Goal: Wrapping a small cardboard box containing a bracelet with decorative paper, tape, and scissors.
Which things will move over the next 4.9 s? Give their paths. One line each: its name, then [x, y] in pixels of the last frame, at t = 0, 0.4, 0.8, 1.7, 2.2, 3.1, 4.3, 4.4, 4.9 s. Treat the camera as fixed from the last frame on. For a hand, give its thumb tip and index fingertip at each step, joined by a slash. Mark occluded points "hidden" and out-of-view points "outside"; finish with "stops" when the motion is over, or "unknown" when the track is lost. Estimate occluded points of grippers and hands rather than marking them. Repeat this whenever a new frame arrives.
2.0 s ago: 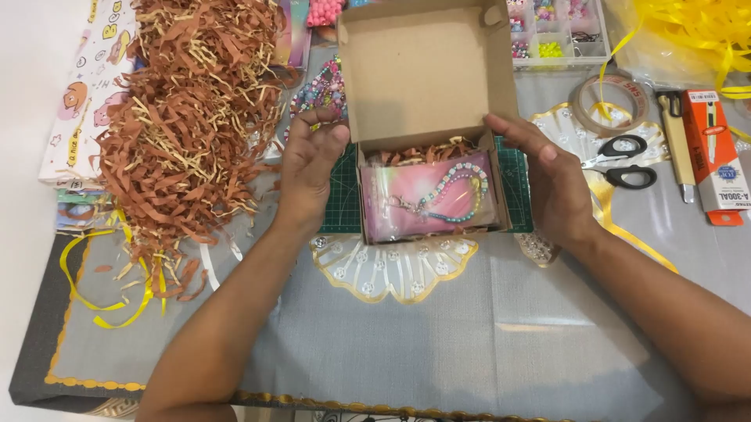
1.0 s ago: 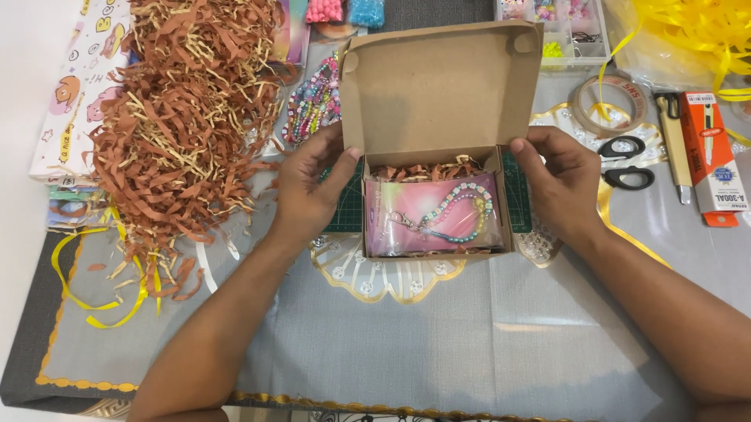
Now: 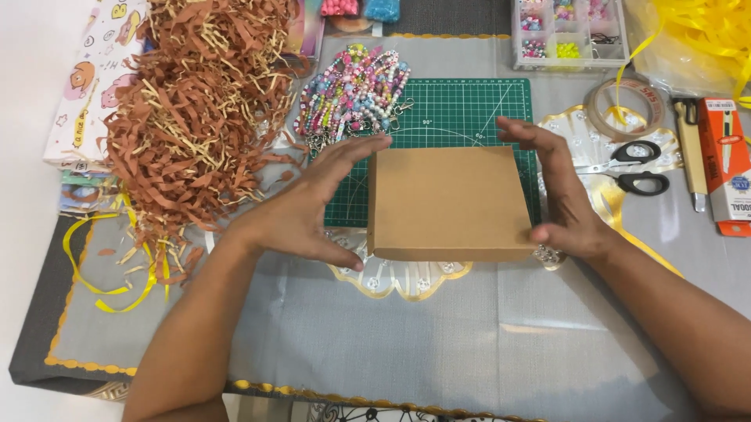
small brown cardboard box: [449, 203] [458, 177] [458, 158] [460, 156] [442, 167] [436, 161] [486, 141] [486, 141] [524, 96]
left hand: [364, 271]/[386, 142] [382, 201]/[372, 131] [373, 188]/[385, 154] [379, 180]/[387, 148] [391, 201]/[388, 146] [433, 257]/[473, 253] [412, 220]/[416, 165] [408, 217]/[418, 166] [410, 219]/[427, 188]
right hand: [535, 232]/[515, 132] [514, 250]/[519, 134] [510, 217]/[520, 161] [491, 214]/[501, 169] [483, 231]/[471, 200] [475, 210]/[471, 201] [516, 185]/[522, 139] [491, 191]/[521, 139] [533, 136]/[573, 90]

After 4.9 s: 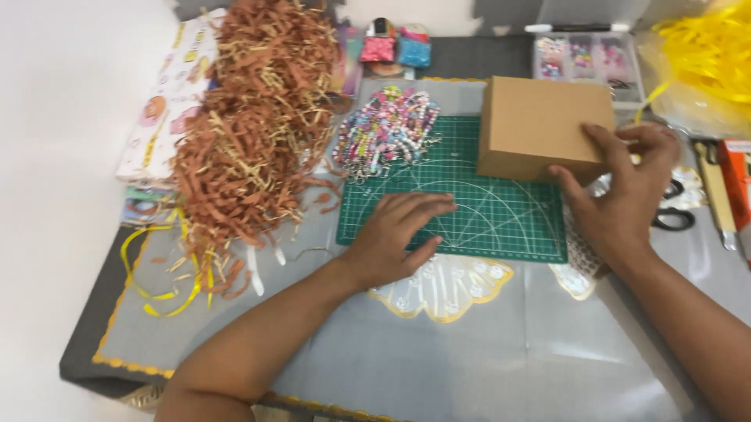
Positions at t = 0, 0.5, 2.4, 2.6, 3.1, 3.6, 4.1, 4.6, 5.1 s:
small brown cardboard box: [546, 129] [544, 122] [551, 112] stops
white bear-print wrapping paper: [168, 100] [168, 100] [109, 106] [74, 117] [169, 103] [469, 170] [460, 217] [455, 226] [466, 236]
left hand: [438, 238]/[454, 209] [441, 228]/[457, 209] [80, 150]/[83, 134] [30, 159]/[40, 145] outside/[12, 118] [301, 136]/[323, 131] [308, 202]/[275, 176] [370, 194]/[359, 149] [319, 185]/[349, 181]
right hand: [554, 165]/[591, 124] [554, 159]/[586, 116] [546, 180]/[566, 143] unknown

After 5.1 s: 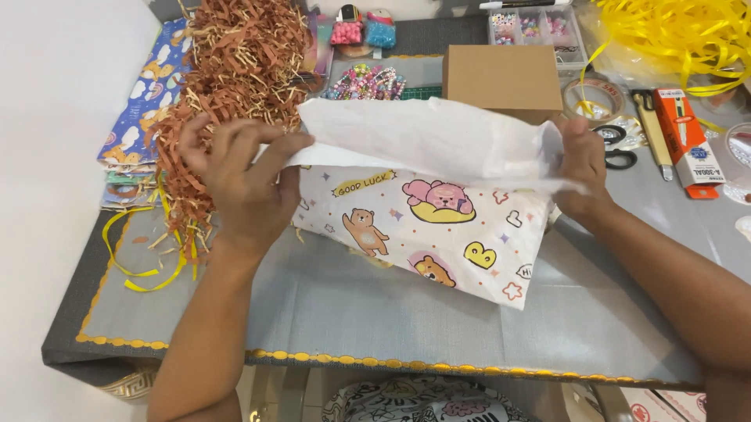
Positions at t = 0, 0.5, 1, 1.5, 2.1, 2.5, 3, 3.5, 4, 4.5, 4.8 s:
small brown cardboard box: [502, 81] [502, 81] [502, 81] [502, 70] [620, 25] [493, 125] [454, 131] [454, 129] [453, 133] [451, 134] [455, 143]
white bear-print wrapping paper: [428, 197] [429, 233] [425, 248] [428, 241] [432, 241] [446, 206] [445, 197] [445, 197] [445, 197] [447, 197] [463, 208]
left hand: [283, 151]/[310, 144] [263, 412]/[309, 361] [369, 312]/[382, 255] [395, 294]/[406, 236] [427, 304]/[435, 235] [442, 248]/[439, 189] [409, 223]/[378, 169] [407, 229]/[383, 161] [436, 373]/[443, 292] [425, 329]/[429, 319] [454, 323]/[445, 320]
right hand: [564, 131]/[550, 160] [542, 87]/[559, 89] [573, 115]/[553, 56] [522, 127]/[513, 52] [621, 90]/outside [517, 178]/[511, 82] [473, 182]/[468, 95] [476, 179]/[483, 86] [480, 174]/[475, 106] [483, 177]/[474, 106] [486, 182]/[480, 100]

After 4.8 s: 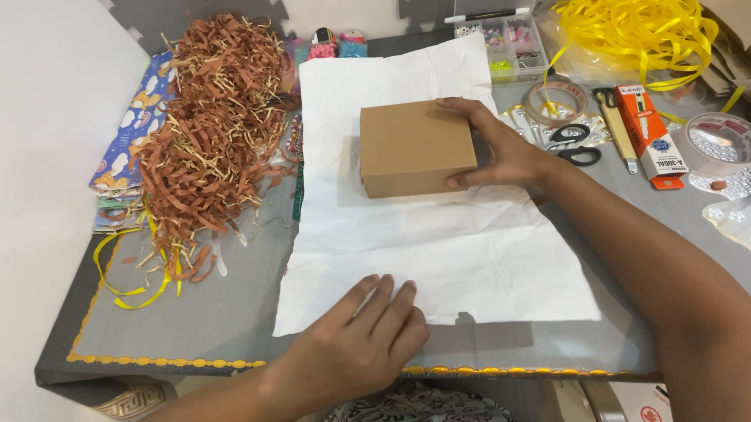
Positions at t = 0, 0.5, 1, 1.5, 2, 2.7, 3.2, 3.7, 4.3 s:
small brown cardboard box: [418, 148] [405, 170] hidden hidden hidden hidden hidden hidden hidden
white bear-print wrapping paper: [422, 209] [406, 220] [416, 161] [415, 163] [415, 163] [407, 167] [401, 172] stops
left hand: [414, 320]/[408, 318] [415, 247]/[393, 226] [384, 144]/[377, 127] [376, 151]/[374, 132] [385, 157]/[378, 139] [333, 91]/[368, 145] [375, 127]/[370, 152] [383, 162]/[388, 153] [347, 213]/[348, 165]
right hand: [454, 184]/[442, 106] [445, 213]/[418, 133] [473, 177]/[454, 122] [484, 170]/[467, 137] [512, 65]/[498, 65] [394, 170]/[393, 150] [418, 166]/[404, 160] [414, 159]/[407, 143] [415, 161]/[412, 151]

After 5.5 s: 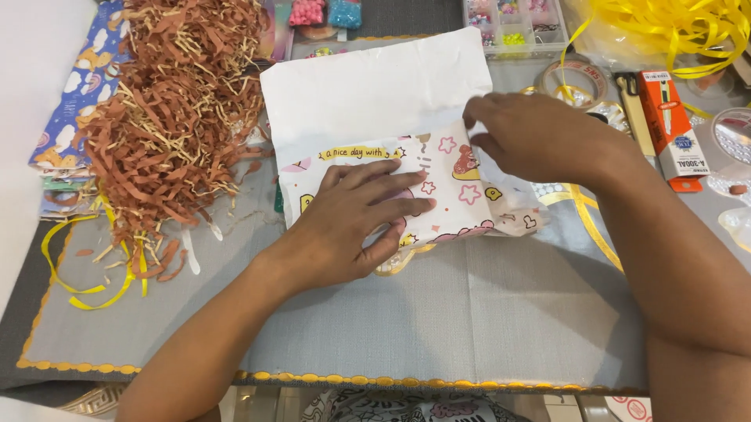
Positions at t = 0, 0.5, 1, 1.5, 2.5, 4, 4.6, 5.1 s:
white bear-print wrapping paper: [399, 152] [407, 152] [402, 151] [399, 151] [408, 152] [412, 187] [410, 187] [407, 166]
left hand: [400, 224]/[429, 209] [399, 224]/[428, 209] [398, 224]/[428, 207] [407, 222]/[419, 182] [432, 265]/[426, 172] [416, 240]/[388, 166] [417, 236]/[385, 207] [390, 204]/[378, 198]
right hand: [477, 141]/[480, 139] [471, 134]/[476, 120] [437, 155]/[431, 141] [435, 149]/[421, 137] [421, 59]/[415, 35] [464, 203]/[444, 175] [444, 259]/[432, 206] [432, 210]/[425, 186]

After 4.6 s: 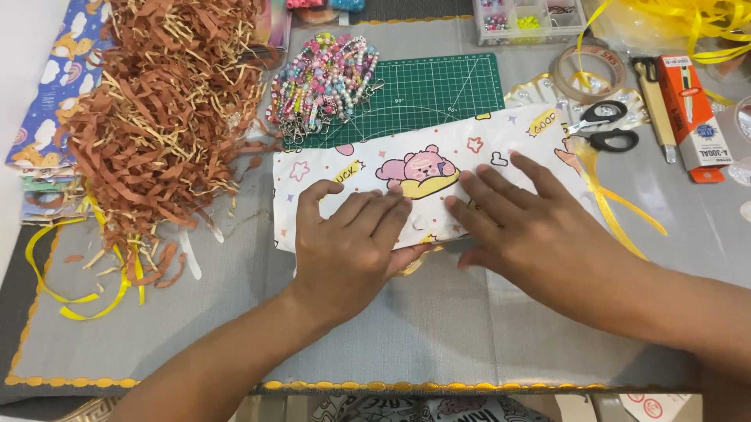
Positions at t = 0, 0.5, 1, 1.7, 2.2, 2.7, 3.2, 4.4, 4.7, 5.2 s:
white bear-print wrapping paper: [428, 183] [429, 162] [432, 151] [457, 163] [458, 152] [454, 153] [452, 156] [463, 173] stops
black-handled scissors: [593, 129] [593, 129] [593, 129] [593, 129] [599, 151] [658, 110] [616, 94] [678, 123] [689, 248] [650, 262]
thin tape roll with red lettering: [588, 71] [588, 71] [588, 71] [588, 71] [588, 71] [588, 71] [588, 71] [534, 118] [567, 154] [570, 161]
left hand: [438, 235]/[404, 205] [410, 202]/[397, 195] [405, 187]/[401, 179] [444, 149]/[447, 141] [453, 144]/[452, 140] [455, 141]/[455, 142] [456, 150]/[460, 144] [495, 136]/[488, 96] [533, 187]/[511, 138] [543, 187]/[529, 167]
right hand: [465, 258]/[453, 203] [453, 207]/[445, 181] [458, 195]/[440, 175] [554, 152]/[547, 137] [618, 169]/[614, 141] [657, 118]/[671, 121] [620, 109]/[634, 79] [583, 157]/[639, 113] [596, 210]/[694, 189] [592, 218]/[673, 217]

